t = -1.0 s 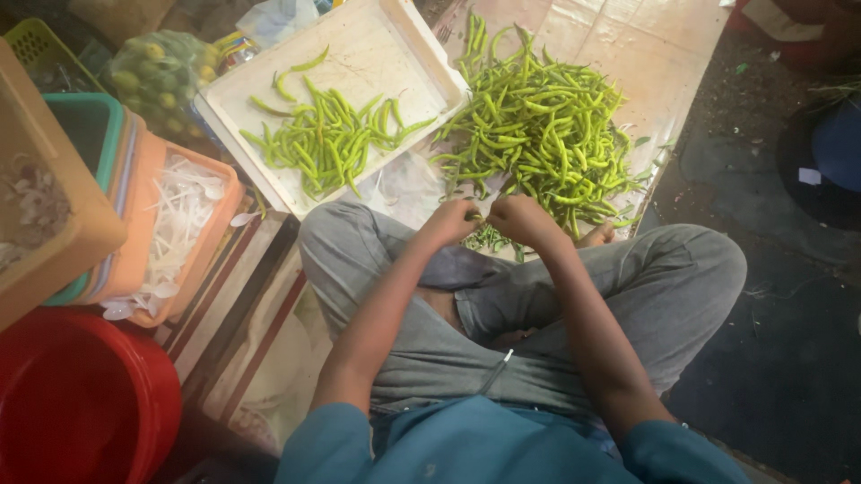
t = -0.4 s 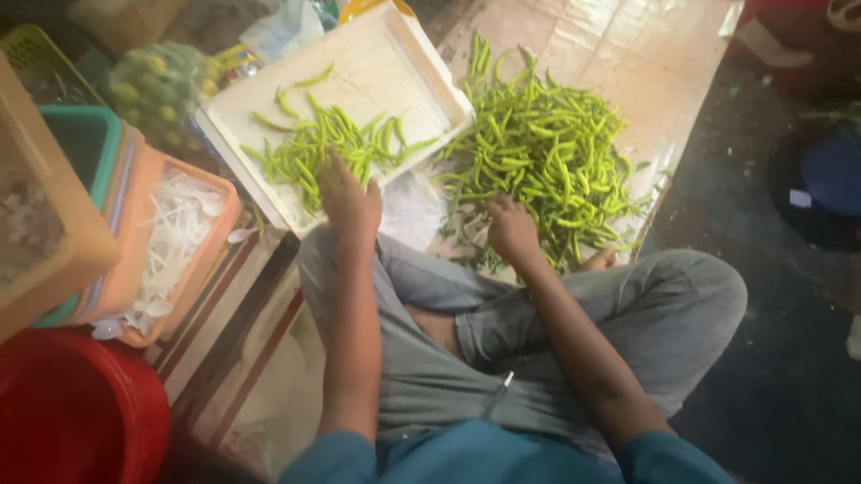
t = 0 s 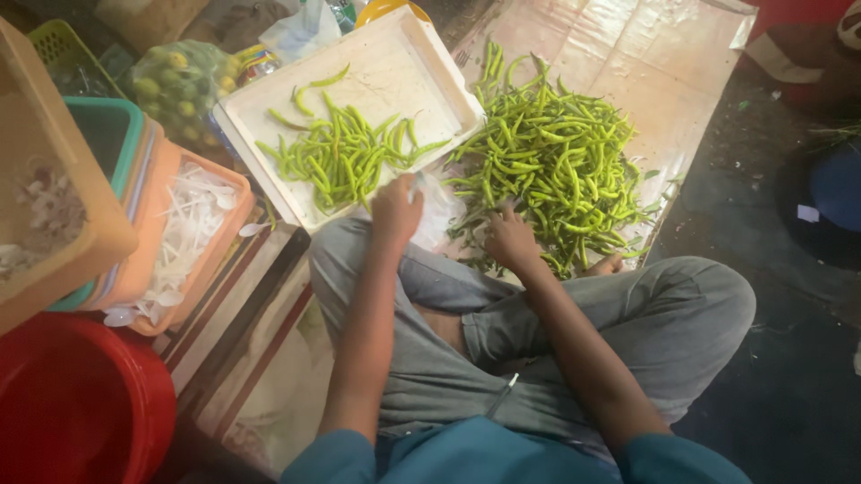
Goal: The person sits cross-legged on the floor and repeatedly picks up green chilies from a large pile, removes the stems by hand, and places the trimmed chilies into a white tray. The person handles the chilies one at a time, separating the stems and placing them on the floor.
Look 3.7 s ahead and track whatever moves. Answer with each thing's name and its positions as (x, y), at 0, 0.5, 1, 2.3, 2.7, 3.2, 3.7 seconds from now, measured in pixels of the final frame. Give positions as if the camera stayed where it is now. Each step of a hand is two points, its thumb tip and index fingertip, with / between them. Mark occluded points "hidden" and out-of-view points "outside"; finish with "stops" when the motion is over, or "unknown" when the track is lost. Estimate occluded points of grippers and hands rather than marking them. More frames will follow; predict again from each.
green chili: hidden (467, 194) (487, 216) (487, 213) (491, 209) hidden hidden
left hand: (421, 191)/(413, 176) (470, 202)/(459, 185) (474, 221)/(487, 208) (484, 223)/(483, 220) (483, 210)/(483, 210) (391, 173)/(352, 147) (480, 203)/(482, 211)
right hand: (485, 234)/(487, 214) (476, 252)/(464, 232) (501, 222)/(502, 214) (504, 212)/(497, 216) (506, 204)/(502, 210) (496, 233)/(483, 214) (481, 245)/(470, 226)

